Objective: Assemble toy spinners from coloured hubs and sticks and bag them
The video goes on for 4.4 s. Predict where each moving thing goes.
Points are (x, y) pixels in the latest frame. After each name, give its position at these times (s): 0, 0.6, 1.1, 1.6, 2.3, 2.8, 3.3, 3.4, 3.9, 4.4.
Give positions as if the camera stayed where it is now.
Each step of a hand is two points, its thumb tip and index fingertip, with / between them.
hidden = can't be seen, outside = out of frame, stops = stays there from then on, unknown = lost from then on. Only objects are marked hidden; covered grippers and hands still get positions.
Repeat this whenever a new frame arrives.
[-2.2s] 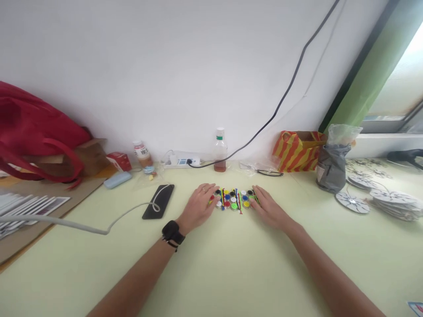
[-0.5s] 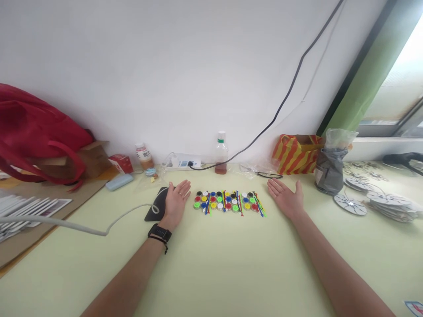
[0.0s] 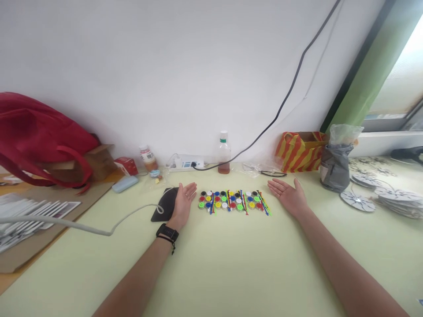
left hand: (181, 183)/(195, 184) (182, 184)/(196, 185) (182, 184)/(196, 185) (193, 186)/(196, 185) (205, 195)/(205, 192) (234, 244)/(225, 244) (234, 243)/(226, 243) (234, 243)/(226, 243) (234, 243)/(226, 243) (236, 240)/(228, 240)
right hand: (294, 178)/(275, 180) (291, 178)/(273, 181) (288, 179)/(272, 182) (285, 177)/(271, 183) (262, 195)/(263, 200) (262, 201)/(262, 203) (263, 194)/(263, 196) (264, 191)/(264, 194) (259, 204)/(263, 208) (260, 202)/(264, 204)

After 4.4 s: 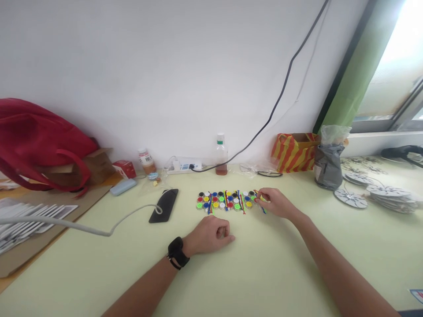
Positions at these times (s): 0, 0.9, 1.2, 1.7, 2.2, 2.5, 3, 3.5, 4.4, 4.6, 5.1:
red round hub: (257, 202) (226, 214) (227, 217) (230, 216) (227, 219) (226, 216) (228, 215) (226, 217) (225, 212) (225, 211) (226, 215)
red plastic stick: (263, 200) (243, 204) (238, 209) (235, 216) (231, 218) (227, 216) (227, 216) (225, 217) (226, 212) (226, 211) (227, 220)
left hand: (233, 239)/(226, 239) (231, 222)/(229, 215) (231, 225)/(231, 218) (232, 223)/(231, 216) (232, 222)/(233, 218) (232, 221)/(231, 218) (232, 221)/(232, 214) (231, 222)/(230, 217) (225, 215)/(226, 208) stops
right hand: (256, 201)/(261, 203) (243, 210)/(236, 196) (240, 212)/(232, 212) (234, 219)/(229, 213) (233, 220)/(230, 219) (233, 218)/(233, 220) (232, 218)/(232, 223) (232, 220)/(233, 224) (236, 215)/(235, 198) (235, 218)/(247, 236) (232, 219)/(226, 208)

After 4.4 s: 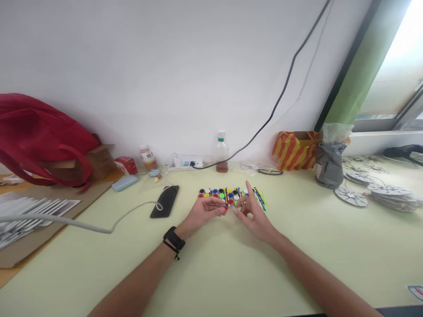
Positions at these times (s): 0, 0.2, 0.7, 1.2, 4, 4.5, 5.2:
red plastic stick: (226, 208) (226, 207) (227, 216) (227, 209) (278, 193) hidden hidden
right hand: (237, 211)/(235, 195) (235, 214)/(246, 231) (232, 215)/(227, 204) (234, 211)/(244, 225) (282, 198)/(281, 198) (271, 195)/(268, 196) (265, 195)/(261, 197)

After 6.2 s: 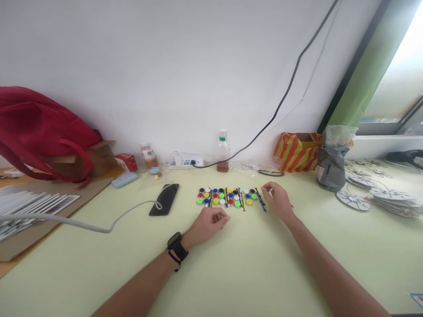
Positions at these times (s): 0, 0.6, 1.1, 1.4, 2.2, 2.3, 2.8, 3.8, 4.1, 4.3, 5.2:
yellow round hub: (249, 202) (249, 202) (249, 202) (249, 203) (224, 207) (224, 206) (224, 209) (224, 212) (224, 211) (223, 211) (222, 208)
yellow plastic stick: (266, 194) (260, 194) (253, 202) (252, 202) (243, 204) (242, 202) (237, 209) (233, 211) (224, 212) (222, 212) (217, 209)
left hand: (230, 218)/(227, 225) (230, 219)/(227, 225) (229, 218)/(227, 225) (230, 215)/(230, 211) (226, 208)/(226, 202) (225, 207)/(226, 202) (223, 204)/(227, 205) (228, 218)/(228, 209) (227, 217)/(228, 209) (227, 216)/(227, 209) (224, 214)/(224, 207)
right hand: (263, 188)/(264, 192) (261, 189)/(256, 192) (253, 203)/(248, 201) (247, 203)/(247, 204) (239, 205)/(239, 213) (241, 203)/(240, 211) (236, 208)/(238, 212) (229, 214)/(228, 214) (229, 213)/(227, 214) (229, 213)/(227, 213) (226, 210)/(226, 214)

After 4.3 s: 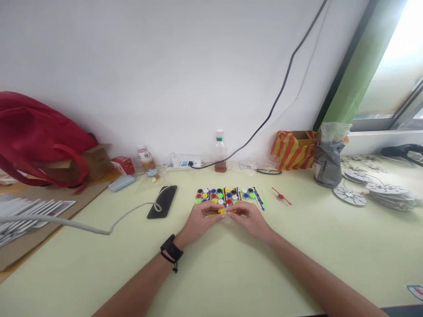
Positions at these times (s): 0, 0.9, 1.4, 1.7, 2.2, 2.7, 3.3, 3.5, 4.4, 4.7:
yellow round hub: (221, 211) (220, 208) (218, 208) (217, 210) (220, 211) (221, 208) (223, 209) (223, 210) (272, 199) hidden
yellow plastic stick: (220, 212) (215, 208) (214, 210) (215, 211) (218, 212) (221, 212) (223, 208) (223, 209) (273, 196) (272, 193)
right hand: (227, 213)/(226, 214) (224, 210)/(224, 214) (226, 212)/(223, 214) (225, 213)/(224, 215) (227, 211)/(226, 209) (232, 209)/(227, 196) (226, 212)/(226, 213) (225, 214)/(226, 214) (277, 201)/(276, 204) (277, 197)/(274, 199)

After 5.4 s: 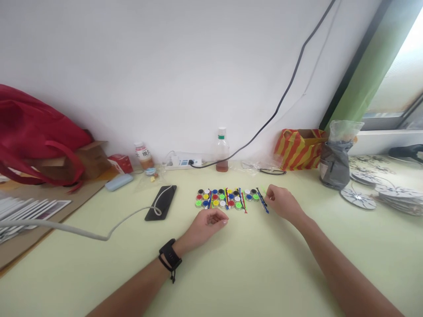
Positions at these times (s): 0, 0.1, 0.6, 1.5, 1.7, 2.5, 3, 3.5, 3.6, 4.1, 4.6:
green round hub: (256, 196) (256, 196) (255, 196) (224, 212) (222, 210) (223, 211) (225, 216) (228, 217) (228, 216) stops
green plastic stick: (268, 199) (267, 194) (261, 197) (236, 209) (235, 205) (226, 213) (226, 217) (224, 223) (224, 224) (227, 220) (227, 219)
left hand: (228, 222)/(228, 224) (228, 222)/(228, 224) (229, 223)/(228, 225) (225, 218)/(226, 210) (223, 211)/(224, 205) (226, 218)/(225, 207) (227, 224)/(226, 216) (229, 221)/(230, 214) (228, 220)/(229, 212) (226, 218)/(225, 211) (226, 218)/(223, 211)
right hand: (270, 199)/(269, 199) (269, 198)/(266, 195) (259, 198)/(258, 200) (234, 213)/(227, 215) (236, 206)/(231, 209) (231, 212)/(234, 213) (232, 213)/(233, 210) (233, 211)/(232, 209) (234, 209)/(232, 204) (235, 214)/(229, 202) (230, 218)/(234, 223)

